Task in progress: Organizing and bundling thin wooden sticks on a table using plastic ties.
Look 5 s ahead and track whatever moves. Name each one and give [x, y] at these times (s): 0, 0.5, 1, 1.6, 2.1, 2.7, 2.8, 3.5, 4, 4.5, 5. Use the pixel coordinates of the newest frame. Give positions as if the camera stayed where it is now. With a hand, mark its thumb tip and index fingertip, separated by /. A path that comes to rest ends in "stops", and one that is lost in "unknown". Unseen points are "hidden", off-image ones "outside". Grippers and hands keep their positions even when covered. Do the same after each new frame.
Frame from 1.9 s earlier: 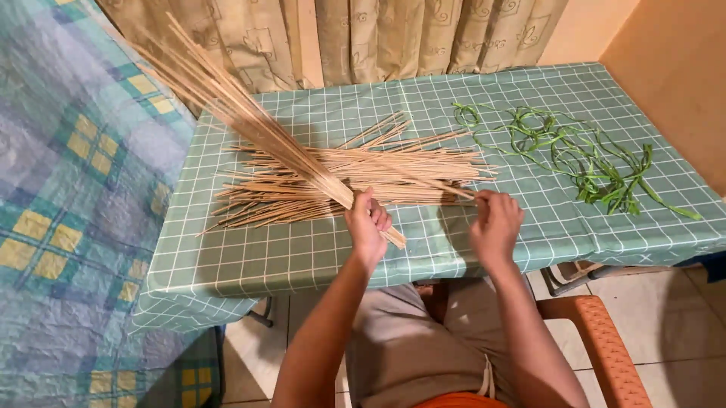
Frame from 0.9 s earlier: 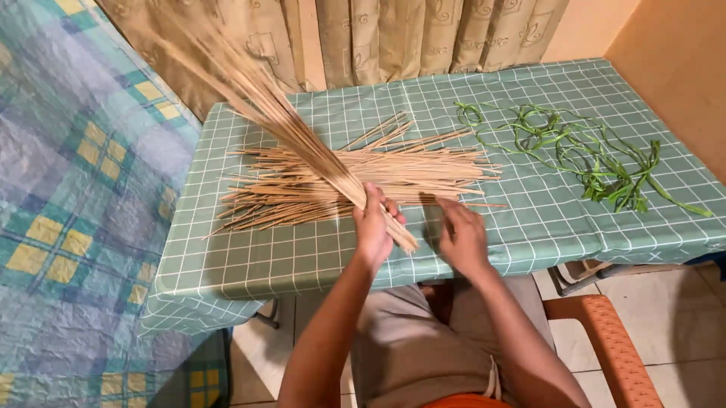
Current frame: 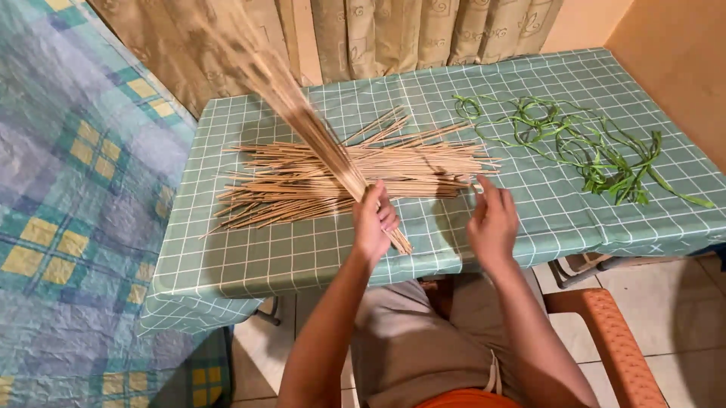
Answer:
bundle of thin wooden sticks: [313, 134] [335, 126] [310, 126] [323, 137] [324, 148] [316, 146] [316, 145] [319, 139] [305, 141] [305, 156] [359, 132]
thin wooden stick: [403, 179] [349, 151] [350, 151] hidden hidden hidden hidden hidden hidden hidden hidden
thin wooden stick: hidden hidden hidden hidden [412, 173] [465, 125] [441, 115] [340, 157] hidden hidden hidden
left hand: [379, 182]/[383, 199] [395, 181]/[398, 201] [374, 149]/[392, 161] [401, 180]/[406, 215] [392, 190]/[388, 217] [370, 181]/[390, 201] [367, 180]/[395, 189] [396, 181]/[395, 200] [364, 174]/[382, 206] [418, 176]/[412, 209] [371, 186]/[402, 216]
right hand: [479, 212]/[478, 184] [409, 226]/[406, 218] [515, 192]/[474, 196] [462, 194]/[454, 189] [460, 199]/[455, 188] [542, 176]/[552, 184] [513, 183]/[524, 195] [419, 234]/[417, 216] [429, 225]/[425, 221] [489, 197]/[450, 207] [474, 199]/[470, 184]

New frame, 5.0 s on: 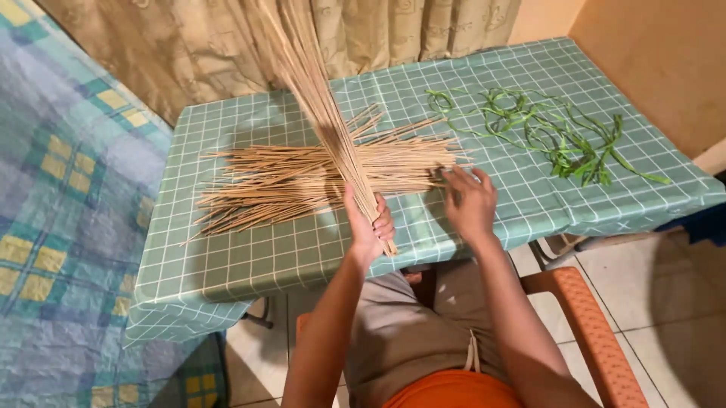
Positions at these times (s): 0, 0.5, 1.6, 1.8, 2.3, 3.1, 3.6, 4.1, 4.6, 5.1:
bundle of thin wooden sticks: [330, 130] [320, 136] [262, 153] [270, 166] [310, 140] [295, 138] [285, 141] [276, 142] [302, 134] [285, 128]
thin wooden stick: [380, 176] [397, 171] hidden hidden hidden hidden hidden hidden hidden hidden
thin wooden stick: hidden hidden hidden hidden hidden [394, 155] [407, 131] [431, 123] [346, 147] [312, 121]
thin wooden stick: hidden hidden hidden hidden hidden hidden [400, 126] [408, 119] [399, 108] [399, 108]
left hand: [345, 182]/[378, 210] [328, 184]/[368, 207] [326, 184]/[349, 210] [353, 192]/[366, 222] [331, 187]/[368, 213] [308, 186]/[351, 204] [304, 188]/[347, 204] [330, 179]/[349, 201] [362, 172]/[382, 190] [344, 161]/[359, 189]
right hand: [449, 189]/[444, 175] [478, 184]/[469, 179] [399, 227]/[405, 241] [418, 213]/[403, 231] [417, 199]/[409, 205] [473, 161]/[464, 158] [516, 161]/[513, 160] [505, 164]/[496, 164] [388, 229]/[385, 222] [412, 210]/[406, 213]

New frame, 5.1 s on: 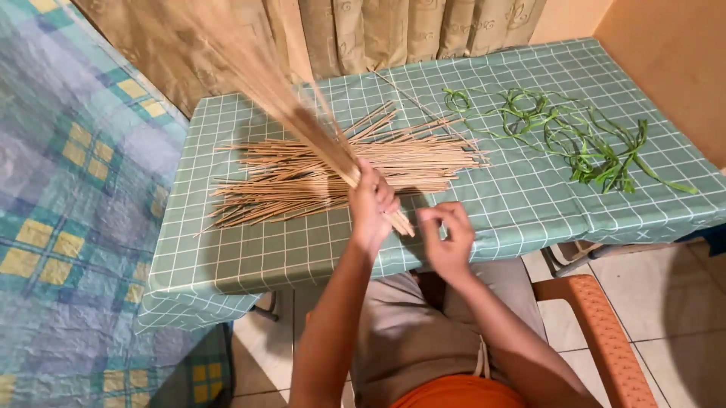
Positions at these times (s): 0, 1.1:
bundle of thin wooden sticks: [304, 125] [321, 139]
left hand: [361, 160]/[376, 189] [392, 184]/[383, 210]
right hand: [428, 213]/[422, 215] [471, 148]/[476, 148]

